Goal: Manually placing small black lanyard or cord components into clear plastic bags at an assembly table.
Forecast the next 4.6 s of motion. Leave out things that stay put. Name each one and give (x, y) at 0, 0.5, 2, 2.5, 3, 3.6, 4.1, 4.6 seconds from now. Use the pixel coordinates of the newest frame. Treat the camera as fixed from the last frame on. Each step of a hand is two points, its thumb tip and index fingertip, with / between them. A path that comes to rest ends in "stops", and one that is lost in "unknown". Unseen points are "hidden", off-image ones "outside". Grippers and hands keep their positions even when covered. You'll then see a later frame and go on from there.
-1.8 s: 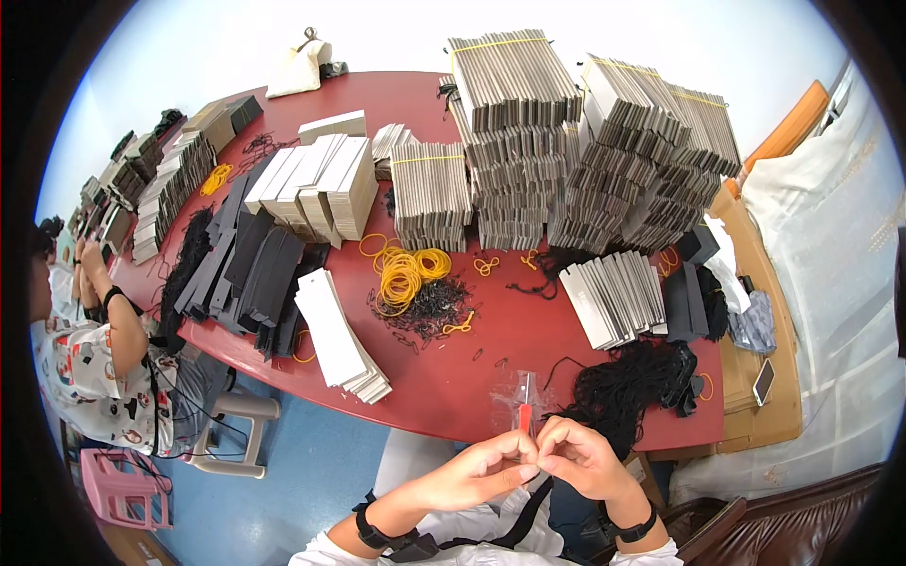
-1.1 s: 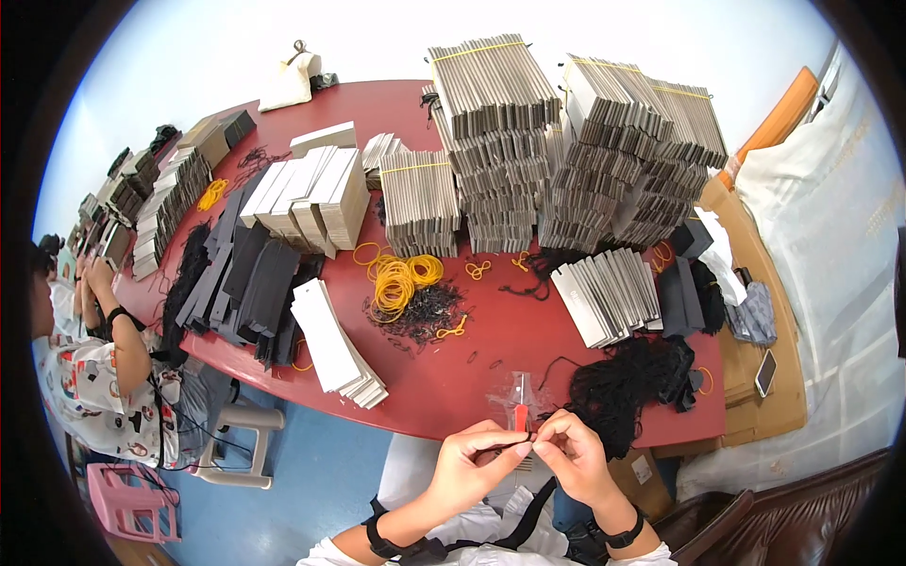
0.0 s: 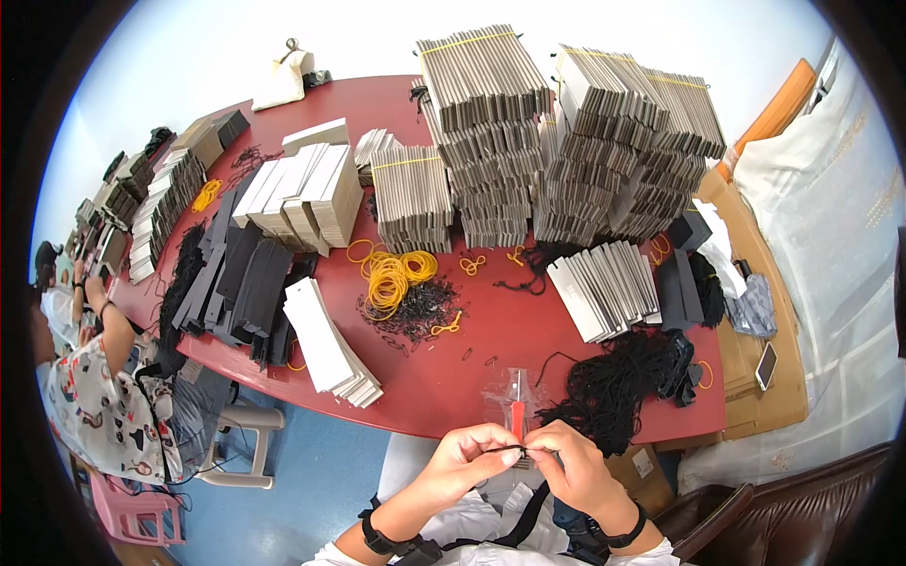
black cord loop: (510, 447) (506, 435) (497, 442) (494, 449) (497, 457) (490, 453) (502, 458) (514, 477)
left hand: (512, 456)/(516, 452) (511, 440)/(510, 433) (506, 447)/(509, 440) (504, 453)/(507, 442) (502, 464)/(507, 454) (500, 458)/(508, 450) (495, 455)/(499, 434) (493, 478)/(502, 468)
right hand: (527, 454)/(533, 442) (524, 438)/(530, 428) (529, 452)/(524, 436) (536, 450)/(530, 441) (531, 465)/(532, 456) (513, 470)/(510, 443) (517, 464)/(523, 454) (529, 486)/(530, 475)

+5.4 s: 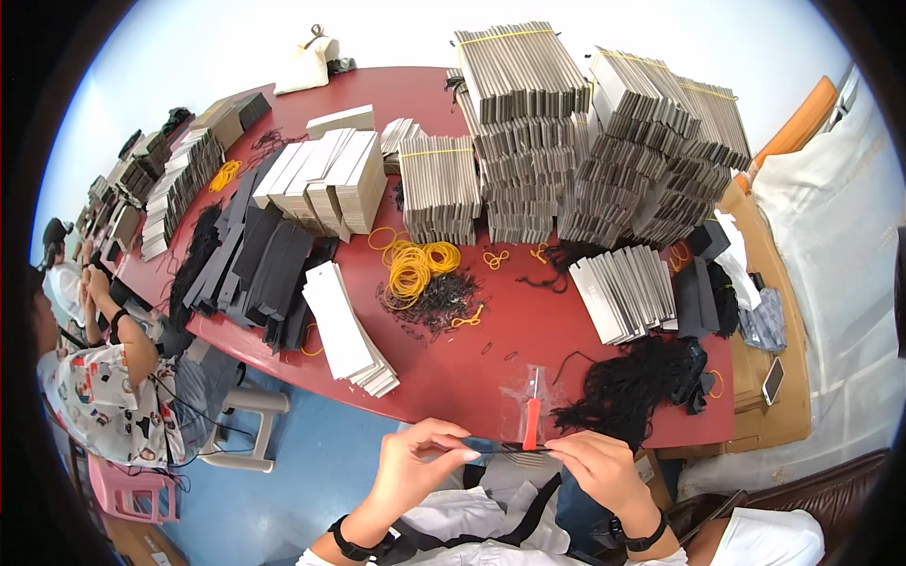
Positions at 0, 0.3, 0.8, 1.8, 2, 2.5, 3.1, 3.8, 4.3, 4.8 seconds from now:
black cord loop: (510, 451) (505, 460) (506, 480) (532, 489) (532, 489) (530, 486) (530, 491) (529, 500) (521, 483) (510, 461)
left hand: (468, 452)/(464, 433) (449, 438)/(452, 435) (452, 448)/(453, 441) (495, 475)/(518, 469) (495, 476)/(518, 468) (506, 477)/(514, 468) (516, 493)/(511, 488) (506, 502)/(507, 497) (515, 516)/(522, 511) (478, 443)/(483, 433)
right hand: (553, 459)/(553, 444) (557, 469)/(558, 461) (558, 493)/(558, 486) (543, 500)/(537, 494) (542, 498)/(537, 492) (539, 493)/(533, 489) (537, 497)/(532, 496) (544, 506)/(537, 498) (516, 524)/(517, 491) (515, 515)/(524, 466)

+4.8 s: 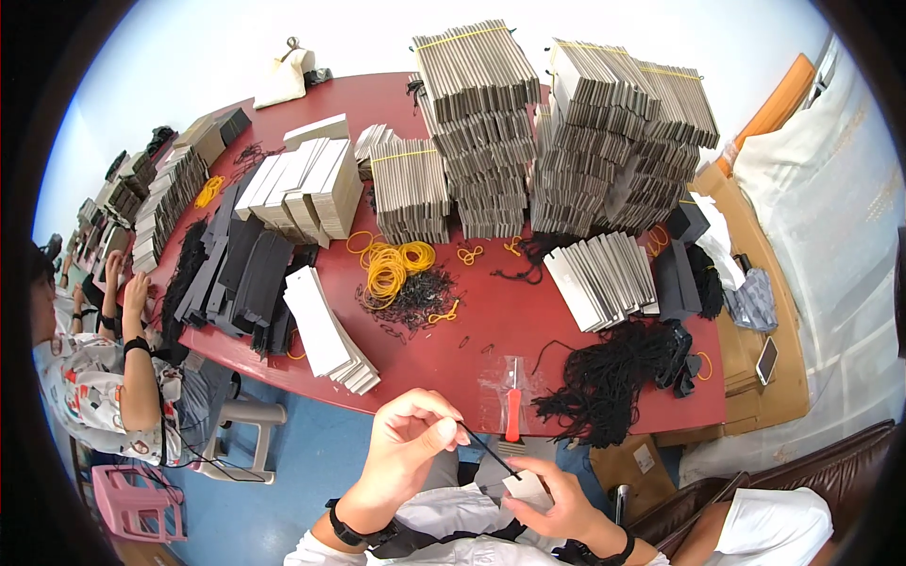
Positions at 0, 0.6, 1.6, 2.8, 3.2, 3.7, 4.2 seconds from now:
black cord loop: (486, 449) (515, 304) (519, 291) stops
white cardboard tag: (527, 491) (564, 298) (558, 294) stops
black cord loop: hidden hidden (509, 378) (488, 388) (494, 379) (489, 391) (494, 396)
left hand: (454, 433)/(459, 423) (487, 371)/(484, 332) (480, 369)/(481, 368) (465, 379)/(461, 382) (442, 407)/(436, 408) (453, 388)/(463, 385) (477, 409)/(478, 408)
right hand: (504, 507)/(508, 456) (567, 317)/(581, 303) (528, 384)/(528, 377) (526, 394)/(522, 384) (533, 390)/(517, 373) (520, 411)/(523, 403) (516, 403)/(506, 390)

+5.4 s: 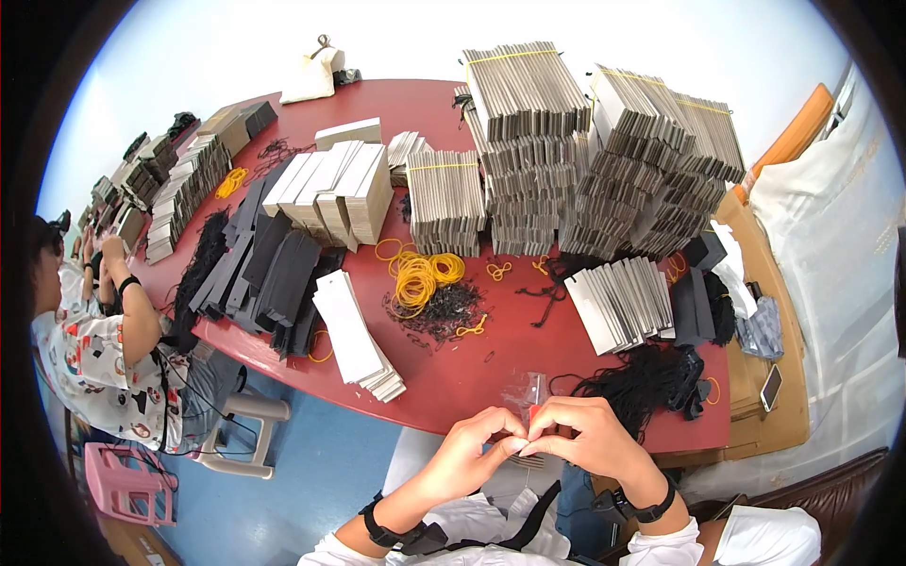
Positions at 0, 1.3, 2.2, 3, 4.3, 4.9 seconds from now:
black cord loop: hidden (524, 415) (524, 453) (515, 445) (521, 429) (528, 424)
left hand: (524, 443)/(522, 436) (517, 426)/(530, 413) (528, 462)/(534, 460) (522, 459)/(524, 453) (522, 431)/(523, 427) (523, 430)/(528, 425)
right hand: (527, 448)/(532, 437) (543, 428)/(548, 424) (541, 454)/(543, 451) (541, 458)/(541, 441) (539, 432)/(543, 422) (544, 436)/(544, 418)

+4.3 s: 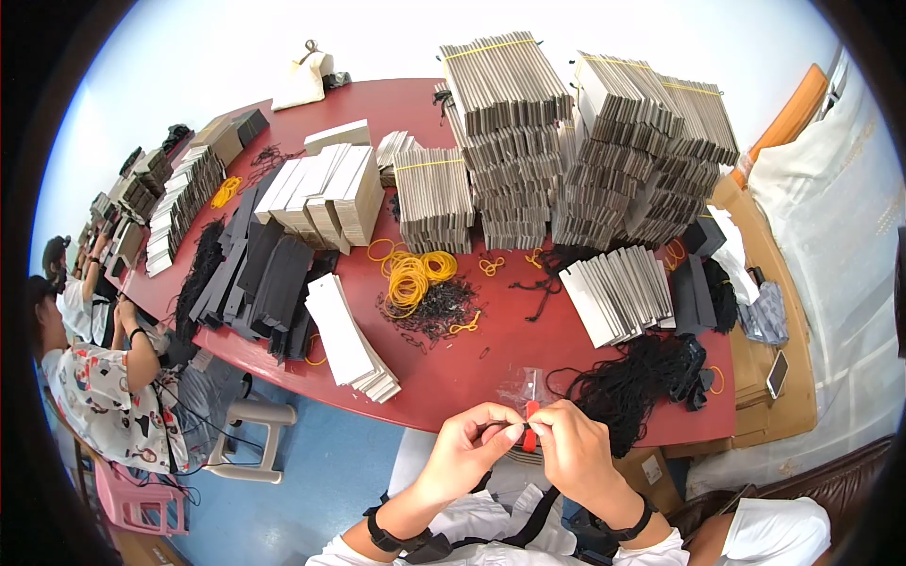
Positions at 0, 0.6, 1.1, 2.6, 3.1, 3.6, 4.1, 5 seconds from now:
black cord loop: (518, 426) (525, 421) (526, 426) (548, 483) (558, 487) (545, 493) (557, 480) (539, 490)
left hand: (519, 428)/(520, 424) (520, 427)/(525, 422) (518, 431)/(524, 424) (502, 485)/(506, 479) (518, 487)/(519, 480) (505, 474)/(505, 467) (494, 465)/(520, 481) (500, 473)/(513, 467)
right hand: (537, 428)/(539, 418) (542, 433)/(540, 414) (540, 438)/(541, 421) (583, 491)/(587, 485) (595, 492)/(597, 488) (588, 501)/(586, 496) (590, 487)/(591, 484) (558, 502)/(557, 497)

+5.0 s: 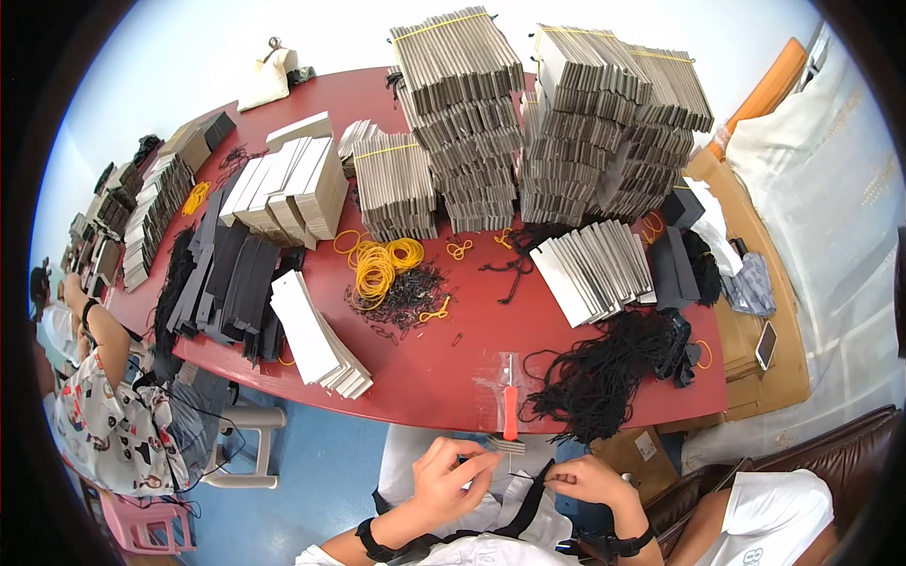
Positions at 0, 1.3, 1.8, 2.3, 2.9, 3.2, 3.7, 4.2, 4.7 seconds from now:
black cord loop: (527, 477) (521, 478) (519, 476) (518, 483) (518, 479) (516, 482) (516, 480) (516, 480) (549, 489)
white cardboard tag: hidden hidden hidden (513, 488) (517, 487) (514, 488) (517, 486) (517, 486) (489, 488)
left hand: (484, 462)/(496, 456) (486, 461)/(498, 456) (499, 470)/(501, 464) (504, 482)/(500, 474) (510, 484)/(504, 473) (507, 482)/(504, 475) (507, 483)/(504, 474) (506, 482)/(504, 475) (502, 493)/(503, 487)
right hand: (549, 487)/(548, 482) (537, 491)/(535, 485) (535, 491)/(532, 486) (531, 491)/(527, 487) (531, 492)/(528, 487) (531, 492)/(529, 486) (531, 492)/(528, 485) (530, 494)/(527, 486) (556, 490)/(548, 483)

